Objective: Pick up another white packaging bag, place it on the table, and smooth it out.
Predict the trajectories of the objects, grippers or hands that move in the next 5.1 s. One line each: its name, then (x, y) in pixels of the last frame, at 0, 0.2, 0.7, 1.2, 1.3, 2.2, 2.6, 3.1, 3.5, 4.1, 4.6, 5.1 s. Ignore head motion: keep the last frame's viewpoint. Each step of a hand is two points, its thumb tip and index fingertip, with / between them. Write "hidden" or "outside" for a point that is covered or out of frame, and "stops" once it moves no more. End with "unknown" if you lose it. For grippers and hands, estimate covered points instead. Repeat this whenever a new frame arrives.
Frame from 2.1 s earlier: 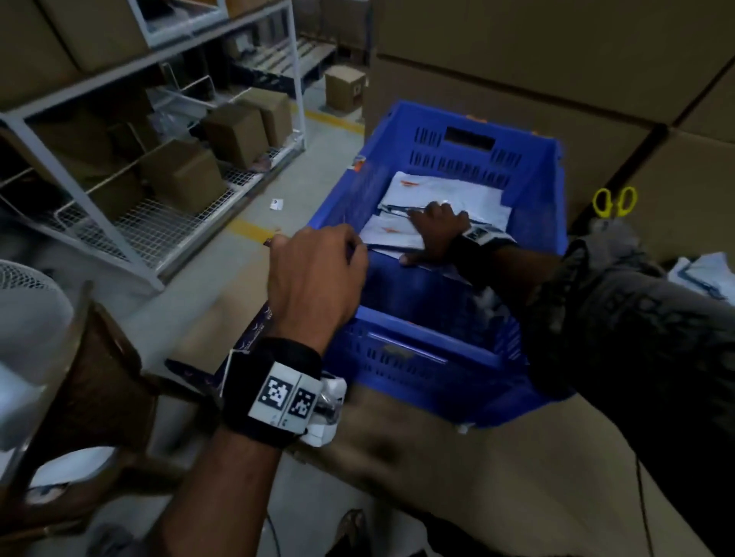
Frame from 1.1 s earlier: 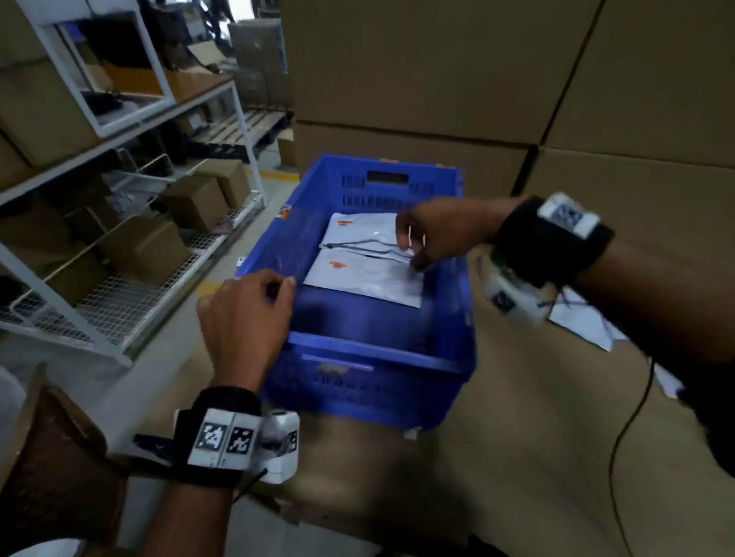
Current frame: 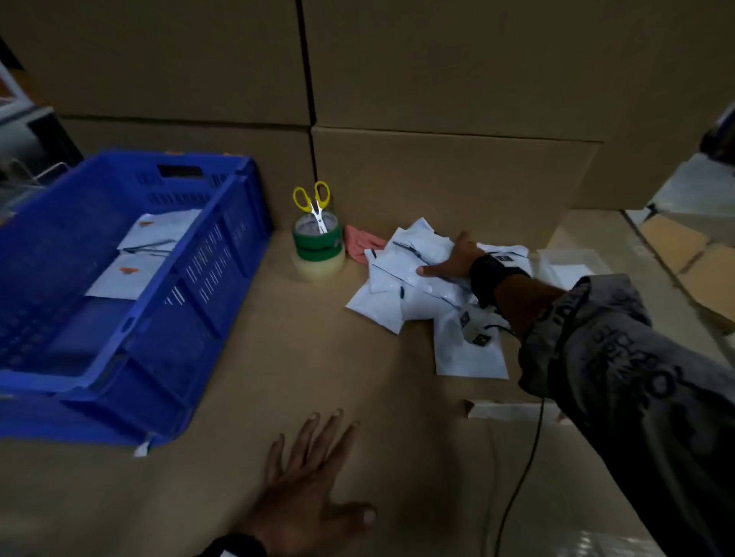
white packaging bag: (427, 243) (434, 234) (408, 361) outside outside outside (423, 548) (429, 528) (428, 527) (415, 527) (421, 528) (409, 526)
left hand: (375, 515)/(355, 447) (377, 516)/(353, 458) (351, 485)/(346, 416) (349, 491)/(359, 458) (397, 541)/(409, 508) (391, 543)/(392, 483) outside/(388, 541) (389, 545)/(409, 505) (401, 555)/(404, 490) (382, 548)/(382, 472) (367, 552)/(373, 463) outside/(374, 466)
right hand: (415, 268)/(458, 230) (421, 255)/(456, 234) (427, 414)/(432, 360) outside/(435, 487) (424, 537)/(434, 477) (438, 509)/(438, 461) outside/(444, 543) outside/(448, 508) outside/(485, 505) (443, 549)/(440, 487) (388, 532)/(396, 481) (451, 538)/(462, 501)

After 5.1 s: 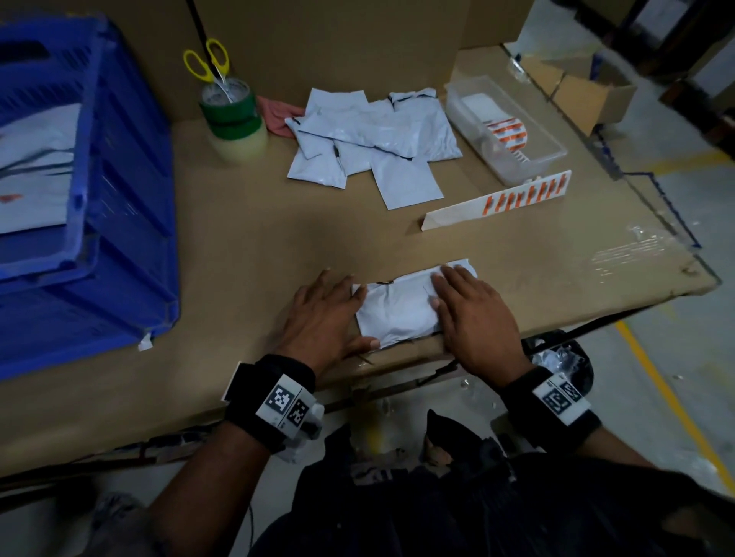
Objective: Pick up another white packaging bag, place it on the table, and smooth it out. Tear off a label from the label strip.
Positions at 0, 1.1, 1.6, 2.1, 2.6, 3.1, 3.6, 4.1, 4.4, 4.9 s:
white packaging bag: (405, 306) (441, 289) (436, 291) (435, 291) (434, 285) (433, 288) (427, 289) (440, 287) (452, 282) (452, 282)
white strip of orange labels: (497, 201) (497, 201) (497, 201) (497, 201) (497, 201) (497, 201) (497, 201) (497, 201) (494, 203) (504, 214)
left hand: (379, 338)/(365, 283) (408, 311)/(397, 283) (416, 327)/(392, 282) (418, 328)/(392, 268) (410, 321)/(395, 272) (408, 324)/(393, 272) (409, 325)/(394, 272) (435, 300)/(403, 261) (463, 213)/(468, 194) (481, 207)/(480, 200)
right hand: (437, 297)/(436, 280) (449, 322)/(425, 287) (435, 305)/(427, 276) (425, 314)/(426, 270) (422, 318)/(420, 280) (439, 303)/(437, 273) (448, 283)/(455, 250) (499, 257)/(496, 237) (512, 208)/(497, 188) (525, 208)/(509, 196)

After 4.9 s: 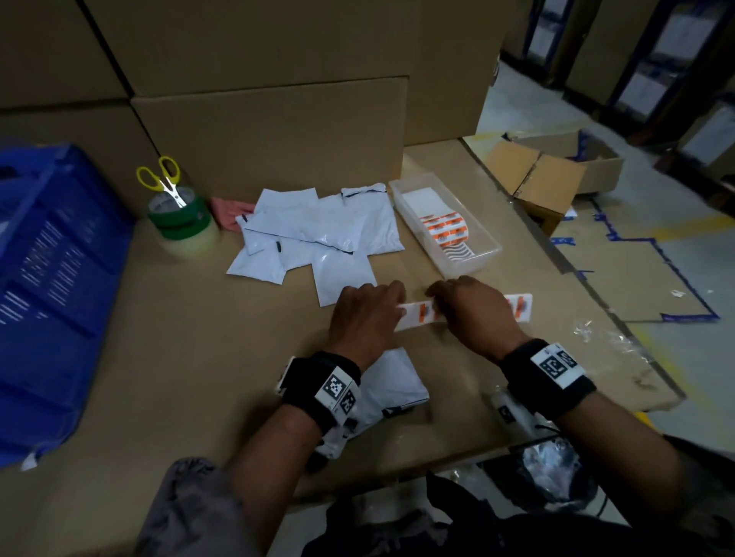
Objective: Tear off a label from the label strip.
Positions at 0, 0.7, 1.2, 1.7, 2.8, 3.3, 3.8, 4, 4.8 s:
white strip of orange labels: (439, 311) (462, 249) (419, 275) (415, 298) (450, 316) (484, 326) (512, 376) (520, 382) (514, 388)
small orange and white label: (424, 311) (415, 260) (395, 260) (385, 295) (410, 304) (477, 316) (499, 364) (499, 366) (498, 370)
left hand: (398, 312)/(397, 304) (384, 254)/(393, 254) (344, 254)/(356, 225) (347, 283)/(356, 256) (366, 318)/(380, 281) (397, 311)/(425, 296) (451, 350)/(456, 353) (475, 355)/(481, 350) (472, 364)/(487, 348)
right hand: (447, 311)/(432, 298) (432, 265)/(433, 237) (423, 266)/(424, 257) (414, 285)/(403, 285) (430, 305)/(425, 292) (501, 311)/(487, 304) (510, 365)/(503, 355) (516, 379)/(507, 351) (508, 360)/(506, 362)

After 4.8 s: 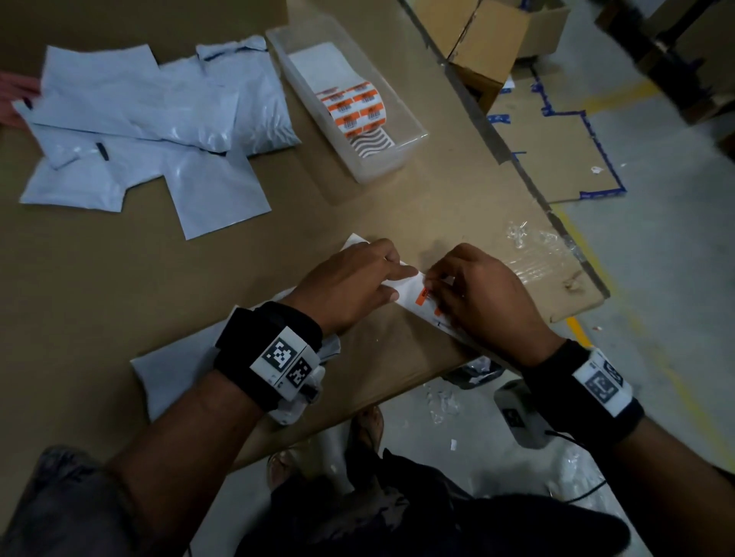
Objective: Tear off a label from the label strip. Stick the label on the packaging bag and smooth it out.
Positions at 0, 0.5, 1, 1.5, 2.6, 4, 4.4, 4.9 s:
white packaging bag: (224, 359) (224, 359) (224, 359) (224, 359) (224, 359) (230, 373) (222, 368) (224, 361)
white strip of orange labels: (442, 312) (449, 310) (450, 316) (451, 319) (458, 319) (450, 296) stops
small orange and white label: (424, 295) (423, 292) (425, 292) (425, 292) (443, 283) (210, 358) (189, 376) (177, 382)
left hand: (393, 294)/(411, 270) (393, 297)/(394, 275) (392, 297)/(419, 267) (395, 298)/(406, 287) (395, 297)/(426, 272) (170, 408)/(173, 372) (151, 418)/(130, 361) (145, 410)/(138, 369)
right hand: (435, 284)/(432, 286) (440, 290)/(438, 283) (449, 293)/(440, 282) (432, 292)/(434, 290) (457, 283)/(472, 261) (204, 363)/(211, 332) (191, 380)/(192, 355) (169, 382)/(182, 372)

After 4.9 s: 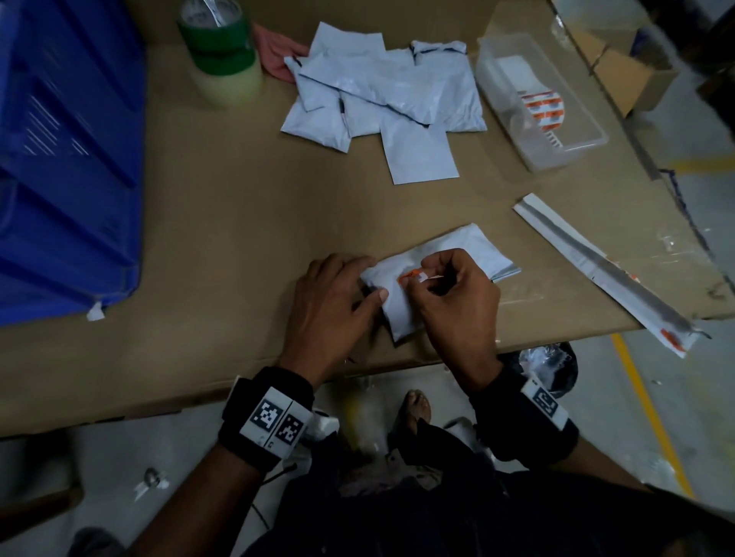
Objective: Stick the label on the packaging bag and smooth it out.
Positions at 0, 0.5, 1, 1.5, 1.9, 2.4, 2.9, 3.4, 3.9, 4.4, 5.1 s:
white packaging bag: (434, 276) (432, 274) (437, 276) (445, 278) (448, 277) (446, 281) (453, 276) (448, 274) (443, 278) (446, 280) (438, 282)
left hand: (380, 294)/(372, 265) (384, 299)/(376, 267) (386, 297)/(381, 264) (385, 294)/(389, 270) (404, 296)/(403, 286) (404, 298)/(405, 280) (418, 293)/(401, 266) (418, 299)/(386, 266) (426, 301)/(389, 261) (420, 319)/(387, 256) (418, 318)/(386, 260)
right hand: (411, 274)/(425, 268) (404, 277)/(417, 260) (415, 269)/(428, 260) (454, 266)/(449, 258) (451, 314)/(435, 270) (471, 306)/(450, 257) (445, 280)/(439, 250) (443, 288)/(443, 249) (442, 304)/(425, 266) (445, 316)/(407, 279) (431, 316)/(433, 242)

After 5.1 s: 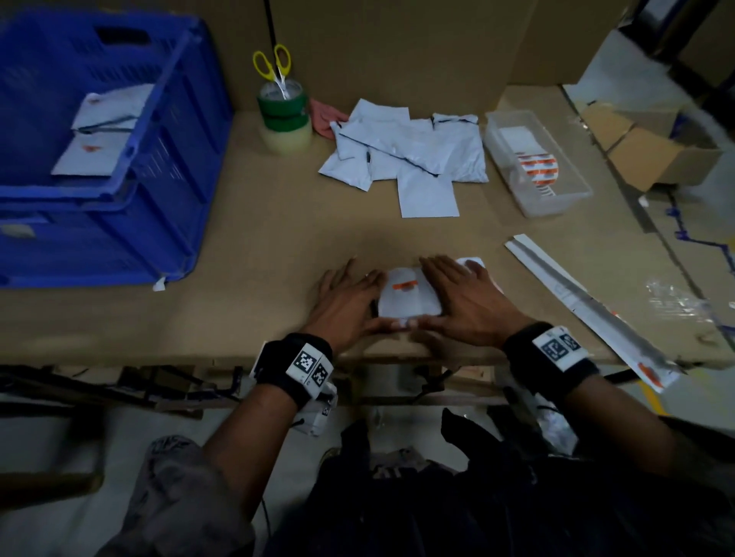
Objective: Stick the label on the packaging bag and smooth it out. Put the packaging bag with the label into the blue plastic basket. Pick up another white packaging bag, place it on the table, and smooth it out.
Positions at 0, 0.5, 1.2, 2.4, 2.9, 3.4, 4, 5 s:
white packaging bag: (423, 291) (414, 319) (5, 47) (116, 146) (97, 143) stops
small orange and white label: (405, 286) (413, 311) (16, 22) (84, 136) stops
white packaging bag: (395, 145) (395, 145) (395, 145) (395, 145) (395, 145) (395, 145) (390, 136) (393, 262)
left hand: (402, 319)/(383, 272) (341, 270)/(332, 233) outside outside outside (212, 159)/(216, 147) (365, 263)/(348, 223) (353, 261)/(345, 224)
right hand: (410, 314)/(424, 260) (431, 356)/(421, 298) (47, 99)/(58, 41) (72, 136)/(99, 111) (81, 156)/(93, 140) (268, 183)/(266, 161) (385, 165)/(412, 118) (421, 272)/(427, 246)

